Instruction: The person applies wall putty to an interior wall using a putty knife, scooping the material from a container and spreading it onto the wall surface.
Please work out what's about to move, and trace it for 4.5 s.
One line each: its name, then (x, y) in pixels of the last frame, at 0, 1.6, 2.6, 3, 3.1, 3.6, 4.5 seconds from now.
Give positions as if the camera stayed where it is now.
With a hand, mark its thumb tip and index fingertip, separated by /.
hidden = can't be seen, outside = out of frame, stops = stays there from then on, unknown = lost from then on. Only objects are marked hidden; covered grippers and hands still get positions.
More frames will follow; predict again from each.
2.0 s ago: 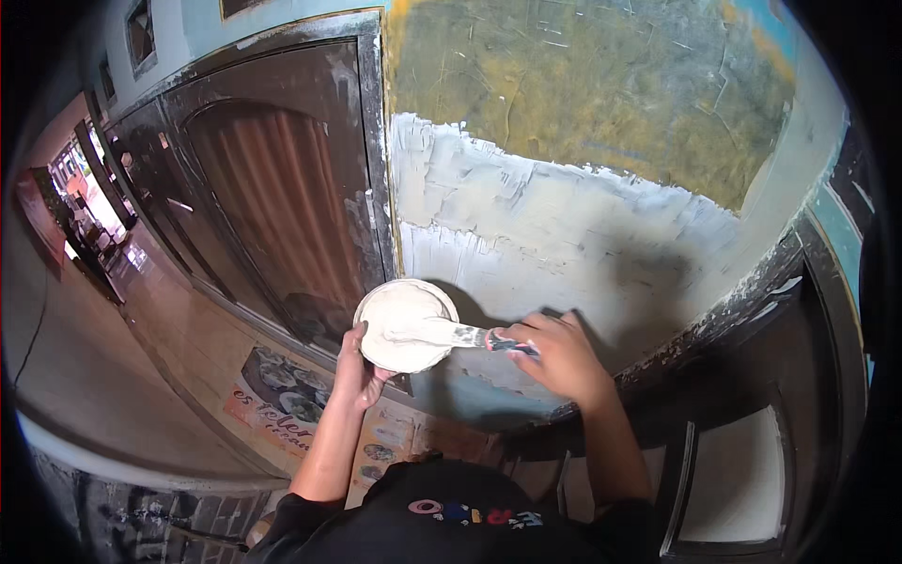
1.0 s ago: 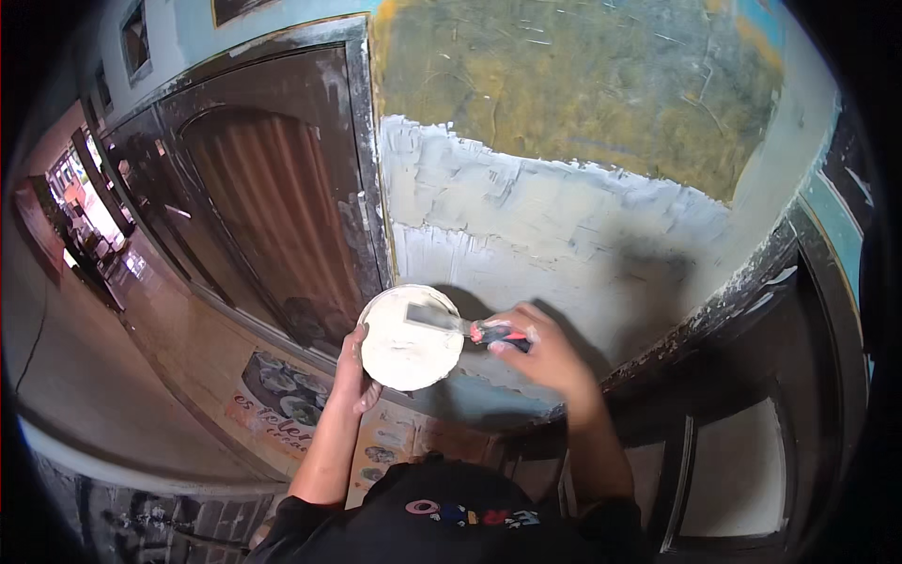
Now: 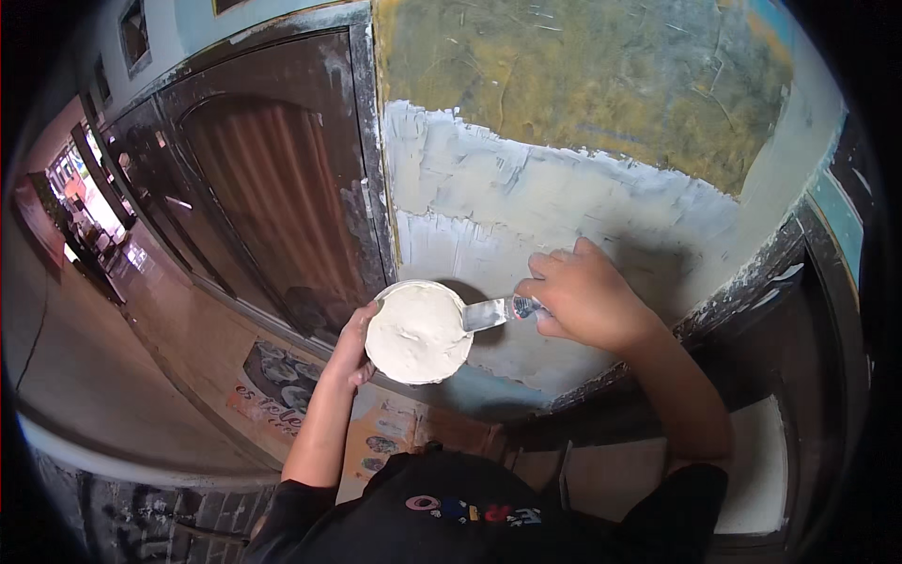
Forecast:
round white putty container: (419, 331) (425, 339) (412, 351) (431, 346) (429, 343) (415, 335) (416, 325)
putty knife with red and black handle: (507, 309) (479, 328) (455, 351) (604, 122) (684, 34) hidden hidden
left hand: (375, 302)/(401, 308) (375, 310)/(402, 313) (370, 327)/(393, 330) (387, 323)/(412, 323) (385, 322)/(412, 319) (370, 328)/(390, 319) (374, 311)/(393, 305)
right hand: (547, 321)/(530, 297) (504, 343)/(504, 343) (475, 356)/(468, 377) (619, 187)/(590, 161) (703, 103)/(672, 78) unknown

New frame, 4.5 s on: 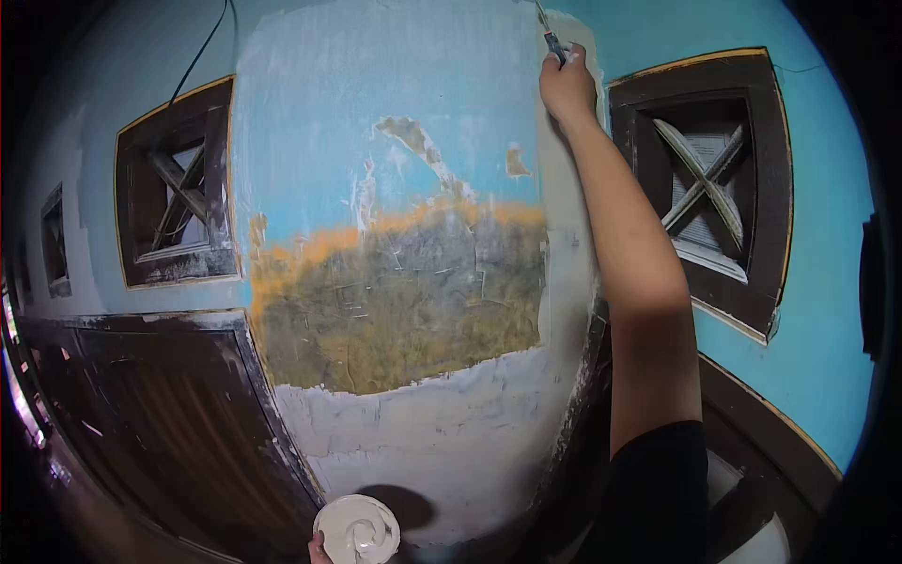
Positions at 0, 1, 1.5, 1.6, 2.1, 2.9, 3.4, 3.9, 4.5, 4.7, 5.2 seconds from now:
round white putty container: (355, 532) (371, 523) (371, 528) (369, 527) (362, 529) (387, 525) (381, 526) stops
putty knife with red and black handle: (550, 34) (530, 96) (567, 100) (568, 58) (552, 87) (561, 223) (512, 48) (495, 63) (530, 37) (517, 80) (565, 86)
left hand: (319, 531)/(331, 523) (332, 518)/(346, 512) (332, 522)/(345, 515) (330, 522)/(344, 516) (324, 525)/(337, 517) (343, 523)/(367, 516) (333, 525)/(354, 515) (338, 522)/(351, 514) stops
right hand: (547, 55)/(565, 48) (533, 136)/(542, 113) (571, 129)/(580, 105) (572, 80)/(579, 63) (557, 103)/(563, 91) (589, 258)/(565, 255) (519, 75)/(530, 60) (503, 106)/(505, 81) (528, 64)/(537, 43) (530, 106)/(537, 83) (571, 109)/(580, 90)

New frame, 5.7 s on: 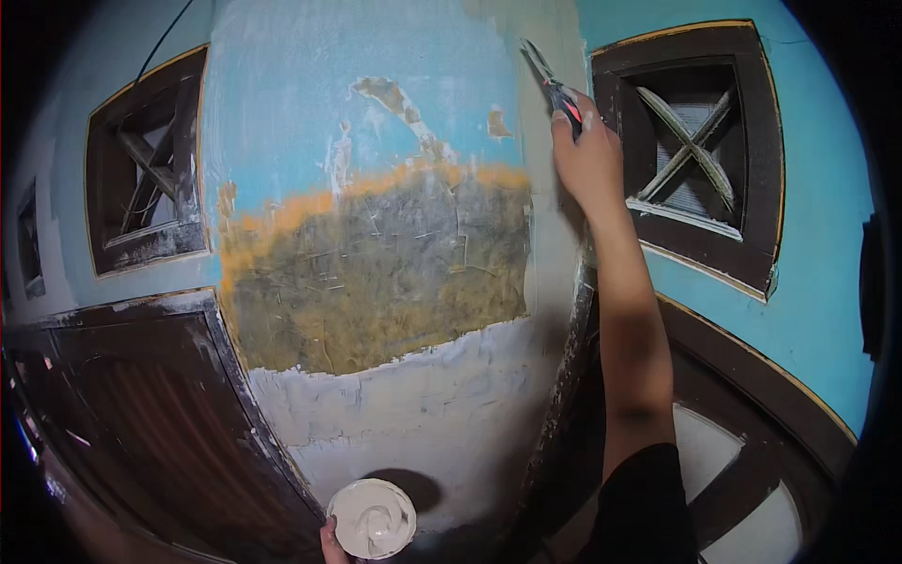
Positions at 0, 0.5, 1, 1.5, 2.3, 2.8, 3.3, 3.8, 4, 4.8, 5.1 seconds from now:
round white putty container: (371, 519) (369, 524) (370, 530) (380, 538) (390, 521) (374, 532) (349, 521) (355, 517) (362, 522) (348, 528) (331, 528)
putty knife with red and black handle: (552, 86) (547, 191) (533, 240) (550, 144) (444, 463) (469, 449) (425, 481) (401, 526) (395, 514) (394, 517) (396, 528)
left hand: (331, 516)/(346, 509) (330, 521)/(344, 514) (330, 528)/(344, 520) (364, 563)/(351, 534) (341, 521)/(365, 509) (320, 526)/(348, 518) (303, 525)/(319, 513) (322, 526)/(345, 516) (329, 531)/(352, 521) (320, 546)/(341, 531) (314, 554)/(322, 534)
right hand: (559, 120)/(568, 97) (546, 230)/(562, 201) (528, 284)/(541, 252) (546, 176)/(561, 151) (474, 467)/(462, 455) (486, 458)/(478, 459) (452, 480)/(439, 467) (429, 524)/(416, 512) (421, 519)/(417, 504) (424, 519)/(413, 506) (429, 531)/(410, 518)

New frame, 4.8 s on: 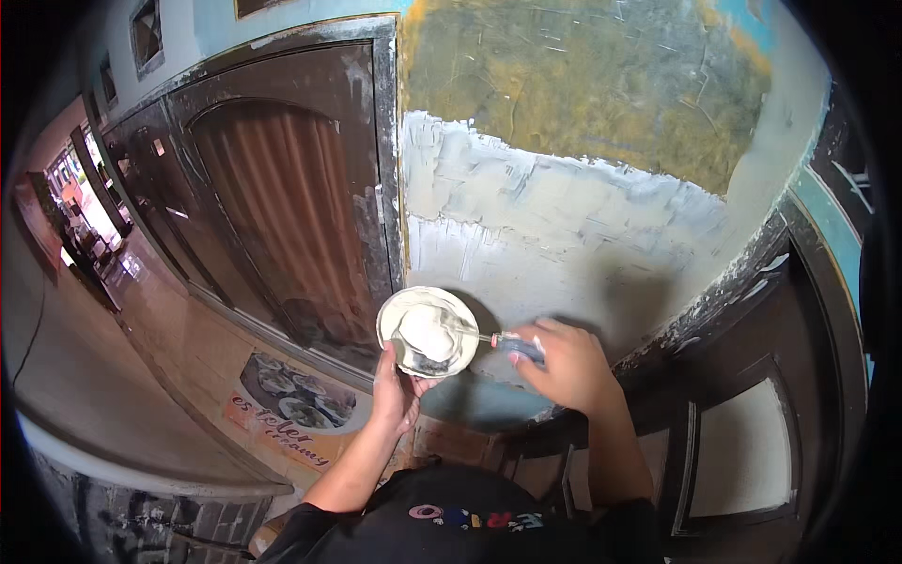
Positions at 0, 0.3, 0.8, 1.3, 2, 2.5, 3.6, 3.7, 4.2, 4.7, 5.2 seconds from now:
round white putty container: (427, 331) (409, 324) (445, 347) (449, 346) (437, 330) (422, 328) (413, 313) (414, 306) (422, 301) (425, 297) (436, 311)
putty knife with red and black handle: (489, 338) (482, 352) (486, 320) (526, 297) (507, 317) (519, 334) hidden hidden hidden hidden hidden
left hand: (387, 339)/(417, 332) (375, 345)/(395, 328) (398, 344)/(423, 342) (394, 335)/(421, 331) (384, 325)/(410, 321) (372, 323)/(397, 318) (369, 309)/(397, 302) (375, 302)/(391, 298) (383, 295)/(398, 292) (377, 292)/(403, 289) (397, 303)/(412, 303)
right hand: (519, 356)/(516, 336) (513, 373)/(503, 348) (516, 335)/(508, 306) (551, 307)/(552, 278) (526, 335)/(524, 318) (543, 350)/(547, 331) unknown

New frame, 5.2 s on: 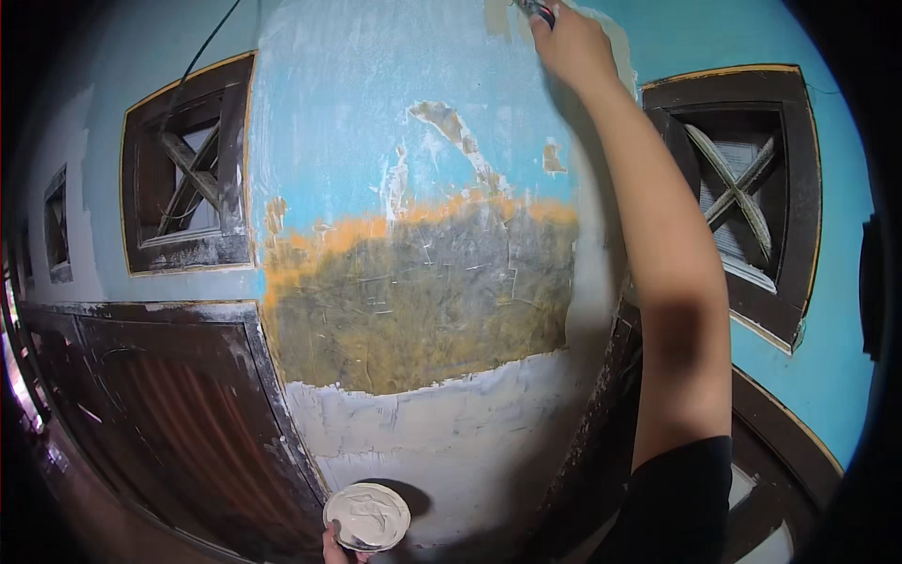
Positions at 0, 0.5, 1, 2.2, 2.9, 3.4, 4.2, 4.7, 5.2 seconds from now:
round white putty container: (366, 517) (370, 518) (371, 524) (373, 525) (384, 518) (381, 521) (368, 509) (394, 520) (402, 521)
putty knife with red and black handle: (531, 7) (560, 38) (561, 149) (555, 170) (561, 181) (550, 197) (459, 494) (436, 492) (443, 488)
left hand: (332, 521)/(344, 516) (334, 521)/(344, 515) (328, 528)/(354, 519) (334, 531)/(354, 523) (338, 522)/(361, 518) (336, 525)/(358, 519) (329, 520)/(346, 508) (351, 528)/(370, 517) (356, 527)/(376, 516)
right hand: (539, 17)/(547, 5) (570, 58)/(577, 42) (565, 185)/(575, 155) (554, 203)/(565, 172) (561, 217)/(576, 185) (545, 246)/(559, 213) (486, 502)/(480, 483) (464, 495)/(462, 482) (477, 488)/(468, 477)

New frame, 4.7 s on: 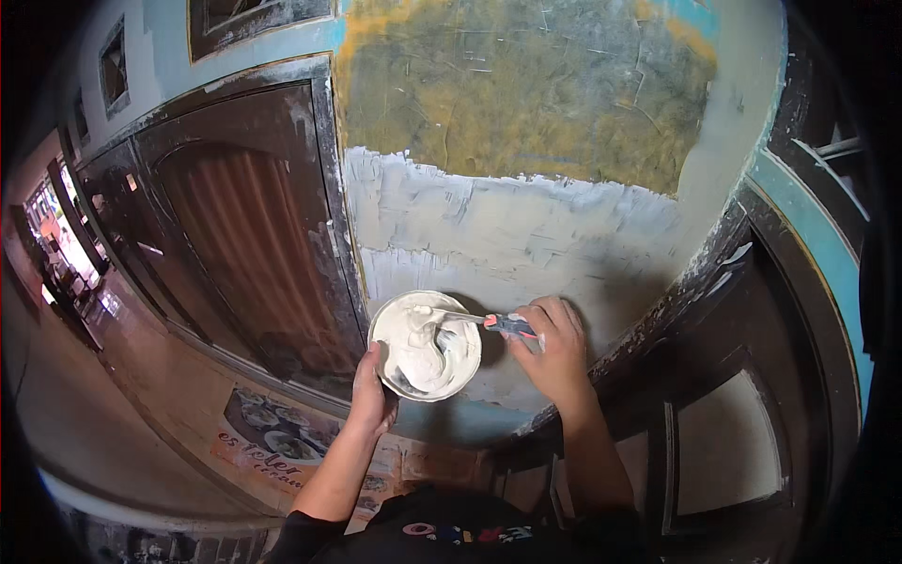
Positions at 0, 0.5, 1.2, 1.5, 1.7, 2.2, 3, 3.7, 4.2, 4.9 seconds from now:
round white putty container: (424, 345) (433, 348) (429, 341) (432, 338) (425, 337) (410, 334) (420, 351) (422, 359) (420, 364) (425, 372)
putty knife with red and black handle: (483, 320) (493, 318) (501, 313) (495, 321) (531, 248) outside outside (702, 11) outside (710, 15)
left hand: (373, 341)/(400, 335) (379, 341)/(407, 336) (376, 334)/(403, 331) (380, 331)/(405, 327) (375, 329)/(400, 323) (358, 325)/(387, 320) (371, 340)/(398, 340) (378, 349)/(402, 347) (374, 355)/(397, 354) (379, 362)/(403, 361)
right hand: (513, 336)/(517, 317) (530, 333)/(525, 313) (518, 324)/(515, 316) (512, 348)/(507, 319) (543, 281)/(555, 243) (718, 29)/(736, 17) (724, 24)/(738, 13) (701, 49)/(713, 30) (729, 21)/(744, 12) (704, 41)/(719, 26)

